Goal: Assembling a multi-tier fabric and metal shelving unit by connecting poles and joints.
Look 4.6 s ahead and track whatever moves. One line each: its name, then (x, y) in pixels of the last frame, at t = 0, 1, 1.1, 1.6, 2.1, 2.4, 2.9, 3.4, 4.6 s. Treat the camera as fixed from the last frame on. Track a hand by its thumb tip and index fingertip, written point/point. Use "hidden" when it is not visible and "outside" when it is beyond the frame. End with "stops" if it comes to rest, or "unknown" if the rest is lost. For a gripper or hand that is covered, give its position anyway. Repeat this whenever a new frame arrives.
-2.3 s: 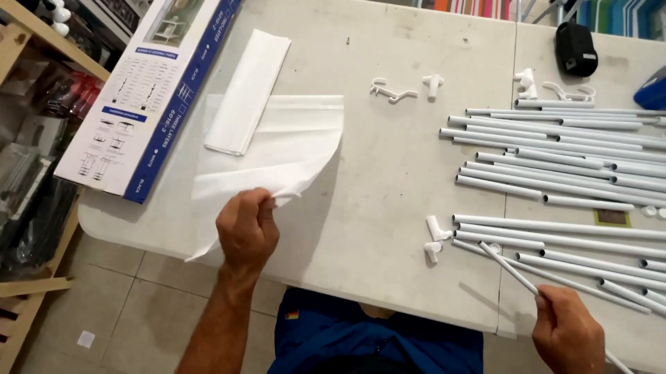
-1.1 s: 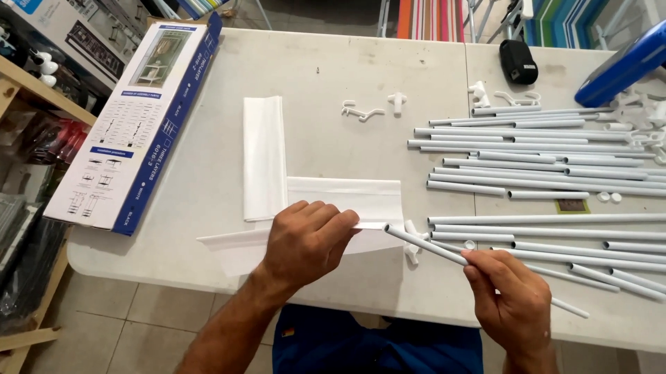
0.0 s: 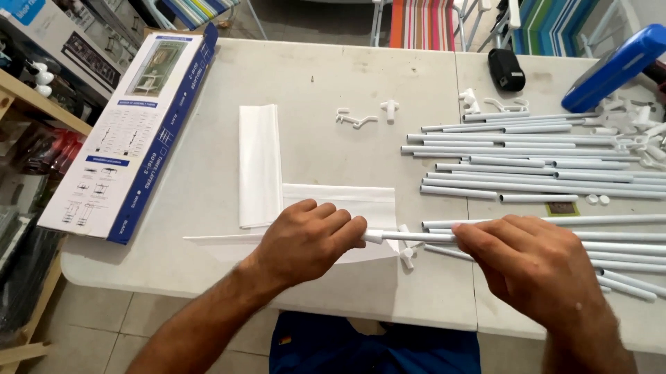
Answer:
white fabric shelf panel: (333, 234) (235, 216) (208, 224) (205, 234) (280, 187) (298, 210) (308, 193) (308, 193) (299, 198)
thin white metal rod: (484, 241) (380, 153) (320, 147) (311, 156) (223, 49) (301, 121) (310, 130) stops
thin white metal rod: (453, 253) (453, 253) (453, 253) (453, 253) (453, 253) (453, 253) (453, 253) (536, 234) (438, 266)
left hand: (364, 230)/(343, 234) (402, 159)/(385, 144) (406, 141)/(399, 156) (428, 145)/(419, 149) (352, 49)/(335, 59) (349, 125)/(357, 130) (348, 160)/(360, 127) (367, 282)/(370, 264) (360, 264)/(361, 266)
right hand: (474, 237)/(459, 237) (539, 149)/(529, 137) (489, 151)/(484, 141) (463, 189)/(483, 107) (362, 295)/(360, 319) (361, 313)/(361, 291) outside/(646, 322) (464, 267)/(464, 257) (417, 287)/(416, 281)

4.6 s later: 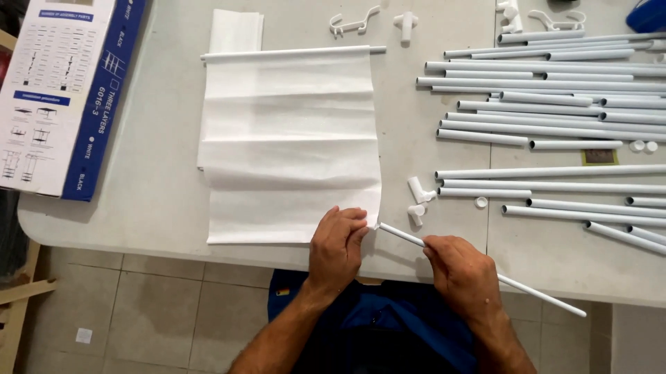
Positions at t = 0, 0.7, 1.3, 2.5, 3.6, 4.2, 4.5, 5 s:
white fabric shelf panel: (291, 149) (289, 149) (293, 156) (304, 158) (296, 151) (296, 145) stops
thin white metal rod: (482, 270) (499, 259) (486, 258) (334, 226) (302, 234) (297, 224) stops
white plastic corner connector: (416, 214) (416, 214) (416, 214) (416, 214) (444, 205) (450, 205) (459, 204) (415, 219)
left hand: (364, 226)/(364, 227) (368, 228)/(368, 228) (378, 242)/(374, 246) (374, 240)/(380, 239) (370, 235)/(380, 229) (377, 228)/(380, 228) (382, 227)/(382, 227) (388, 229)/(383, 228)
right hand: (426, 250)/(425, 243) (424, 248)/(421, 237) (407, 253)/(400, 238) (413, 247)/(412, 223) (442, 213)/(446, 202) (444, 208)/(449, 197) (457, 210)/(459, 196) (416, 224)/(417, 210)

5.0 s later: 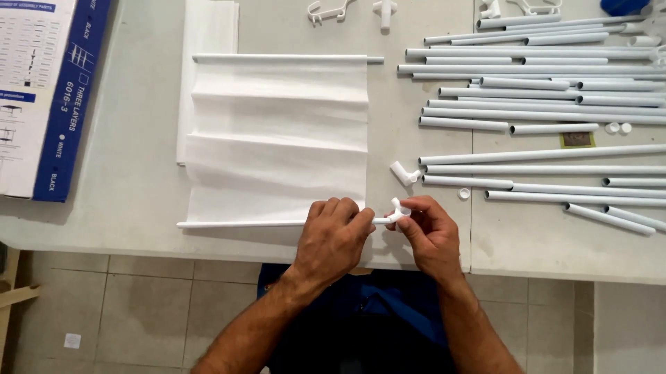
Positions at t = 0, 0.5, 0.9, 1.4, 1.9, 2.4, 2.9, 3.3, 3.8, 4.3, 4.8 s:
white fabric shelf panel: (279, 142) (282, 140) (281, 141) (283, 147) (284, 150) (273, 141) (291, 140) (287, 140) (280, 140) (285, 163) (271, 164)
thin white metal rod: (288, 58) (288, 58) (288, 58) (288, 58) (288, 58) (302, 70) stops
thin white metal rod: (283, 223) (285, 223) (282, 224) (288, 225) (286, 220) (301, 204) (296, 194) (289, 183) (269, 199) (283, 256) (287, 262)
white plastic corner connector: (398, 213) (404, 228) (399, 235) (396, 242) (394, 236) (405, 227) (404, 220) (397, 221) (399, 219) (397, 259) (394, 272)
white plastic corner connector: (404, 173) (404, 173) (404, 173) (404, 173) (404, 173) (404, 173) (404, 173) (404, 173) (404, 173) (409, 175) (427, 226)
left hand: (370, 223)/(366, 223) (375, 230)/(371, 232) (372, 233)/(366, 236) (376, 237)/(371, 241) (372, 234)/(370, 234) (366, 72)/(376, 79) (357, 229)/(353, 215) (365, 218)/(354, 204) (356, 222)/(347, 216) (369, 263)/(356, 250) (354, 140)/(358, 125)
right hand: (398, 217)/(399, 203) (388, 237)/(391, 215) (385, 237)/(392, 227) (382, 244)/(389, 237) (380, 244)/(384, 226) (384, 235)/(396, 213) (384, 226)/(397, 205) (390, 223)/(407, 195) (424, 226)/(409, 192) (411, 181)/(417, 178) (445, 213)/(424, 214)

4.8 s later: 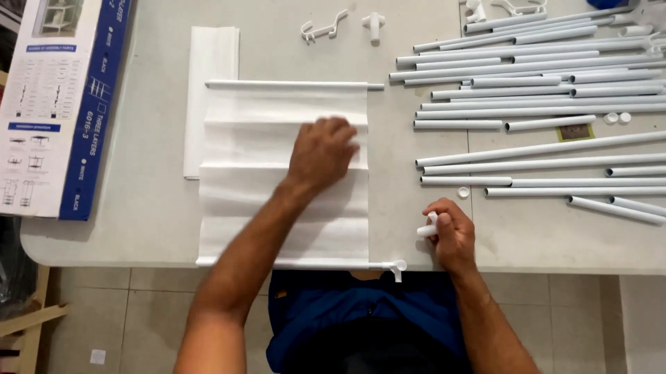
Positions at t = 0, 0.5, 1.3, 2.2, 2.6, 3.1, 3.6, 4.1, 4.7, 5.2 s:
white fabric shelf panel: (276, 175) (276, 175) (262, 174) (261, 184) (256, 183) (255, 179) (255, 178) (265, 179) (274, 178) (271, 175)
thin white metal rod: (295, 84) (295, 84) (292, 83) (292, 94) (284, 94) (275, 96) (271, 94) (280, 85) stops
white plastic corner connector: (429, 225) (384, 197) (393, 185) (393, 96) (388, 96) (383, 96) (374, 93) (381, 80) stops
left hand: (353, 147)/(355, 132) (352, 92)/(356, 82) (345, 98)/(356, 91) (368, 97)/(361, 100) (362, 94)/(359, 105) (355, 93)/(358, 105) (356, 93)/(361, 100) (349, 89)/(355, 73) (349, 96)/(354, 75) (351, 96)/(354, 75)
right hand: (445, 211)/(425, 214) (387, 225)/(396, 209) (403, 185)/(398, 173) (396, 92)/(389, 90) (394, 97)/(386, 92) (392, 116)/(375, 88) (383, 113)/(370, 79) (430, 235)/(427, 216) (405, 254)/(401, 234) (390, 273)/(381, 253)

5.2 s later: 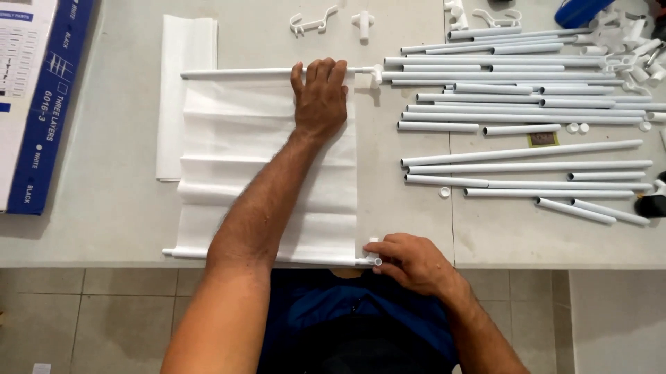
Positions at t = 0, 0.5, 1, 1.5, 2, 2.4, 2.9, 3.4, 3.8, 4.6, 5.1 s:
thin white metal rod: hidden hidden hidden hidden hidden hidden (529, 115) (522, 123) (512, 130) (428, 194) (418, 276)
right hand: (376, 268)/(366, 247) (375, 236)/(379, 252) (367, 247)/(373, 229) (401, 217)/(405, 213) (454, 142)/(485, 105) (481, 146)/(483, 127) (472, 132)/(475, 113) (488, 132)/(485, 121) (482, 144)/(482, 128) (420, 144)/(412, 133) (382, 275)/(386, 245)

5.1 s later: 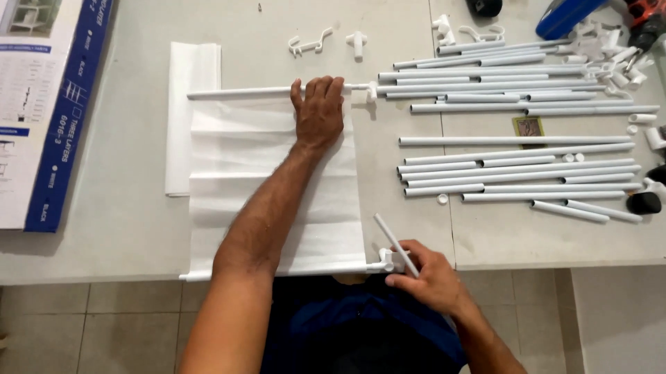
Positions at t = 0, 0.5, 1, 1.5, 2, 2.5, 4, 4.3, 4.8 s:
white fabric shelf panel: (262, 179) (297, 184) (371, 205) (356, 221) (329, 215) (320, 218) (297, 221) (301, 220) (307, 222)
thin white metal rod: (276, 91) (270, 93) (289, 195) (261, 209) (243, 208) (239, 215) (220, 222) (225, 223) (231, 227)
thin white metal rod: (279, 272) (312, 264) (454, 209) (442, 235) hidden hidden hidden hidden hidden
thin white metal rod: (421, 280) (438, 264) (526, 137) (444, 119) (378, 102) (381, 56) (366, 64) (363, 55) (347, 63)
white plastic corner connector: (386, 262) (413, 228) (491, 115) (461, 120) (429, 124) hidden hidden hidden hidden
white plastic corner connector: (370, 90) (362, 54) (293, 79) (275, 103) (256, 100) (251, 105) (240, 110) (240, 112) (243, 122)
left hand: (334, 98)/(341, 86) (312, 78)/(321, 76) (285, 124)/(291, 93) (286, 117)/(283, 97) (271, 100)/(276, 93) (272, 109)/(273, 98) (257, 107)/(263, 104) (257, 108)/(262, 105) (245, 100)/(266, 113)
right hand: (386, 281)/(389, 251) (407, 238)/(403, 232) (494, 114)/(494, 127) (386, 108)/(376, 93) (324, 101)/(322, 99) (312, 87)/(314, 90) (300, 85)/(303, 92) (299, 81)/(301, 91) (288, 90)/(287, 101)

